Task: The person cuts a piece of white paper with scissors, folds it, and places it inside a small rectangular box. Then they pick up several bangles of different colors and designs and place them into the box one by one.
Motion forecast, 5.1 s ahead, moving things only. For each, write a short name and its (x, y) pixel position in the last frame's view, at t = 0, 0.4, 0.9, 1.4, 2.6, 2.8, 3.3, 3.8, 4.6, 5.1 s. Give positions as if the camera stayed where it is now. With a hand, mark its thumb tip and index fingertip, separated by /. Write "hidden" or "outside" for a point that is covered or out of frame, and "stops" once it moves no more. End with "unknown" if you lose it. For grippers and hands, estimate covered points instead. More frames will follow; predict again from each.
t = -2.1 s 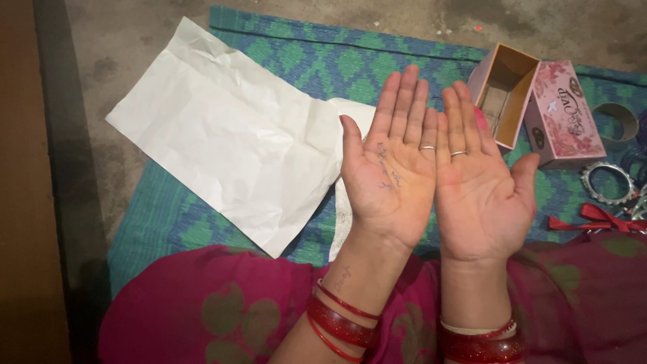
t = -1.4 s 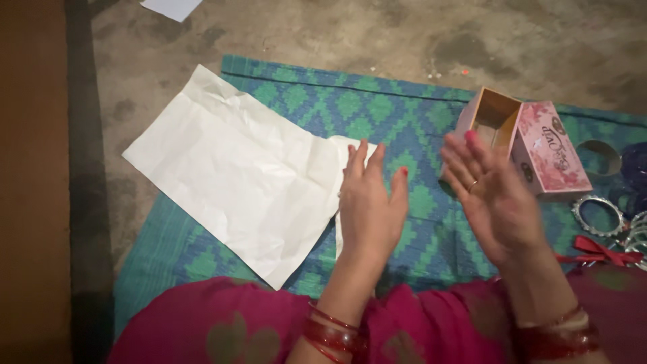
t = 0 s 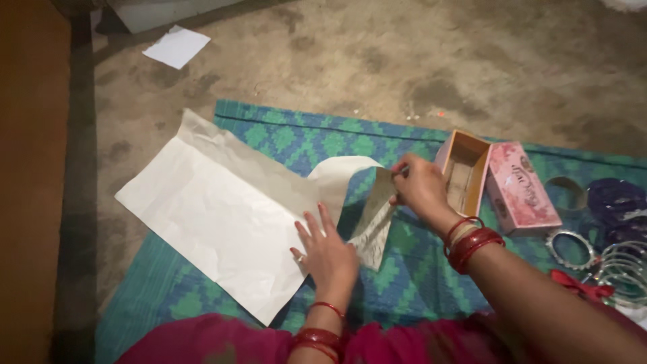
white patterned wrapping paper sheet: (233, 212) (261, 198) (271, 203) (248, 199) (257, 187) (257, 187) (257, 187) (257, 187) (257, 187) (244, 182)
scissors with brass handles: hidden hidden hidden outside outside outside outside (525, 221) (309, 268) (371, 262)
left hand: (349, 246)/(319, 205) (323, 253)/(345, 235) (404, 285)/(389, 237) (413, 271)/(406, 237) outside outside outside (459, 187)/(456, 187) (295, 237)/(299, 237) (327, 258)/(323, 243)
right hand: (396, 177)/(395, 173) (427, 168)/(418, 156) (492, 231)/(501, 218) (550, 222)/(543, 204) outside outside outside (481, 213)/(476, 176) (361, 291)/(340, 264) (365, 262)/(393, 279)

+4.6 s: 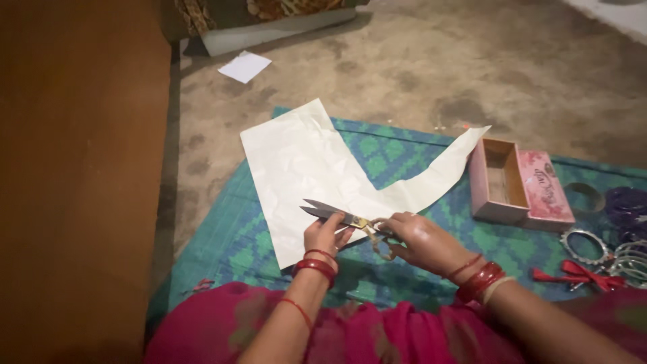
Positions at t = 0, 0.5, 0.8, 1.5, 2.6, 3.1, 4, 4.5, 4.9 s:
white patterned wrapping paper sheet: (301, 177) (289, 185) (277, 186) (266, 179) (264, 180) (264, 178) (271, 183) stops
scissors with brass handles: (356, 221) (405, 227) (380, 228) (360, 234) (338, 221) (339, 221) (343, 213) stops
left hand: (340, 214)/(341, 216) (364, 234)/(360, 224) (337, 254)/(320, 227) (318, 227)/(313, 221) (310, 205)/(325, 206) (316, 204)/(325, 206) (322, 203)/(333, 208) stops
right hand: (392, 248)/(377, 226) (395, 236)/(417, 254) (380, 233)/(398, 258) (360, 240)/(383, 261) (329, 229)/(350, 249) (329, 226)/(347, 248) (332, 221)/(351, 241) stops

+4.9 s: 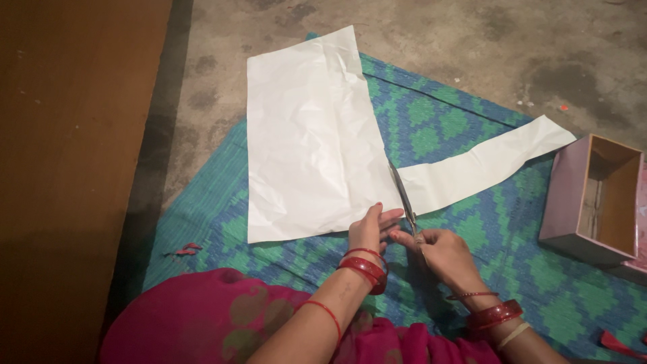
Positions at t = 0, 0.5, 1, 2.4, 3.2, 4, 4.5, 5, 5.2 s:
white patterned wrapping paper sheet: (313, 140) (315, 138) (316, 139) (315, 155) (326, 152) (328, 153) (331, 149) (378, 159) (391, 152)
narrow white paper strip: hidden hidden hidden (498, 170) (480, 166) (534, 88) stops
scissors with brass handles: (411, 220) (413, 219) (413, 218) (534, 262) (567, 298) stops
left hand: (378, 204)/(399, 212) (377, 204)/(400, 213) (378, 206)/(400, 215) (413, 207)/(421, 209) (411, 234)/(386, 203) (409, 214)/(387, 187) (401, 215)/(385, 191) (402, 218)/(390, 192) (400, 219)/(392, 194)
right hand: (396, 232)/(423, 263) (398, 230)/(421, 262) (400, 231)/(424, 261) (542, 291)/(537, 265) (484, 186)/(487, 168) (410, 214)/(431, 189) (413, 213)/(429, 185) (528, 161)/(520, 120) (446, 220)/(459, 168)

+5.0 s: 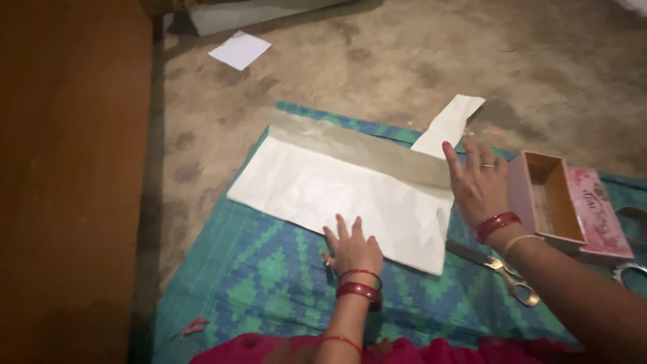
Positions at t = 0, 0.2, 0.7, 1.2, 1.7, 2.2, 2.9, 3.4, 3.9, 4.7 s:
white patterned wrapping paper sheet: (344, 190) (353, 182) (362, 195) (368, 195) (371, 192) (358, 192) (362, 187) (395, 195) (397, 200) (400, 181)
open pink rectangular box: (544, 200) (544, 200) (544, 200) (544, 197) (539, 160) (440, 179) (436, 170) (399, 182) (382, 193) hidden
left hand: (373, 239)/(358, 217) (372, 240)/(361, 220) (388, 256)/(379, 232) (401, 279)/(398, 254) (405, 280)/(399, 269) (330, 227)/(307, 222) (284, 217)/(246, 205) (284, 242)/(272, 234) (296, 217)/(286, 218) (389, 208)/(387, 194)
right hand: (462, 175)/(449, 144) (409, 234)/(411, 188) (453, 249)/(450, 240) (527, 228)/(548, 194) (506, 215)/(524, 211) (444, 225)/(439, 216) (443, 222)/(442, 203) (406, 228)/(400, 219) (388, 241)/(390, 234) (409, 205)/(404, 196)

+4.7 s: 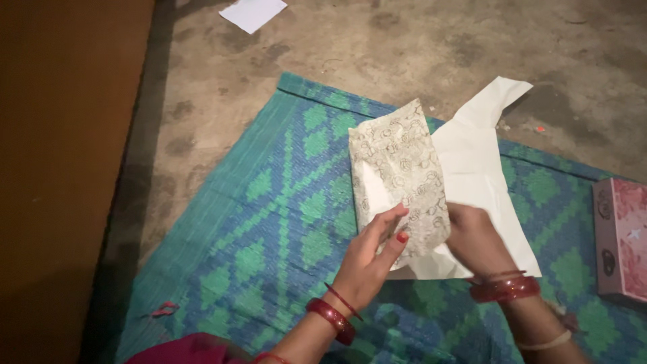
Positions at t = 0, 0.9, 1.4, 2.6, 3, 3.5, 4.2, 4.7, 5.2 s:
white patterned wrapping paper sheet: (425, 192) (428, 196) (424, 197) (395, 190) (393, 183) (388, 192) (376, 192) (376, 197) (374, 184)
left hand: (406, 232)/(406, 210) (412, 269)/(430, 241) (415, 254)/(419, 239) (409, 239)/(407, 196) (377, 196)/(373, 203) (370, 214)/(365, 219) (361, 197)/(352, 204) (334, 194)/(373, 195) (332, 184)/(368, 182)
right hand: (434, 218)/(429, 205) (428, 227)/(442, 196) (454, 224)/(480, 191) (423, 208)/(425, 204) (386, 242)/(389, 219) (398, 221)/(419, 172) (408, 217)/(411, 193) (421, 201)/(404, 192) (425, 200)/(408, 206)

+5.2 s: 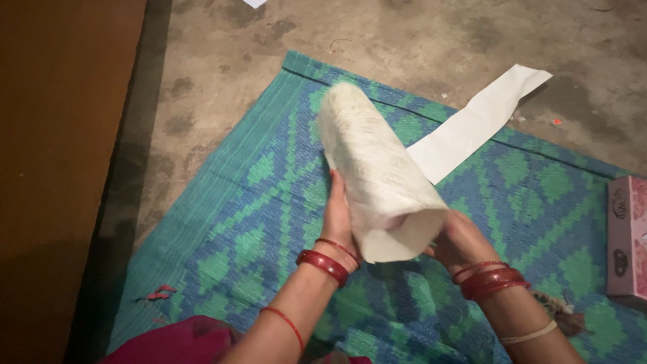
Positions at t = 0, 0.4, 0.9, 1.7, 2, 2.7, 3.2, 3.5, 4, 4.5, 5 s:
white patterned wrapping paper sheet: (377, 177) (443, 184) (447, 214) (374, 190) (379, 199) (384, 208) (379, 207) (373, 212) (372, 206) (394, 213) (392, 203)
open pink rectangular box: hidden (446, 139) (433, 193) hidden hidden hidden hidden hidden hidden (404, 164) (407, 166)
left hand: (333, 174)/(371, 174) (406, 225)/(374, 176) (378, 198)/(380, 173) (375, 184)/(390, 191) (394, 197)/(395, 215) (339, 188)/(330, 206) (370, 195)/(312, 191) (368, 200)/(308, 186) (335, 197)/(320, 196) (317, 212)/(299, 200) (431, 258)/(424, 249)
right hand: (428, 195)/(411, 201) (418, 221)/(424, 188) (409, 228)/(421, 179) (447, 193)/(438, 185) (430, 215)/(441, 158) (442, 268)/(414, 207) (420, 272)/(405, 185) (409, 233)/(429, 172) (419, 227)/(432, 175) (460, 196)/(474, 160) (426, 220)/(439, 200)

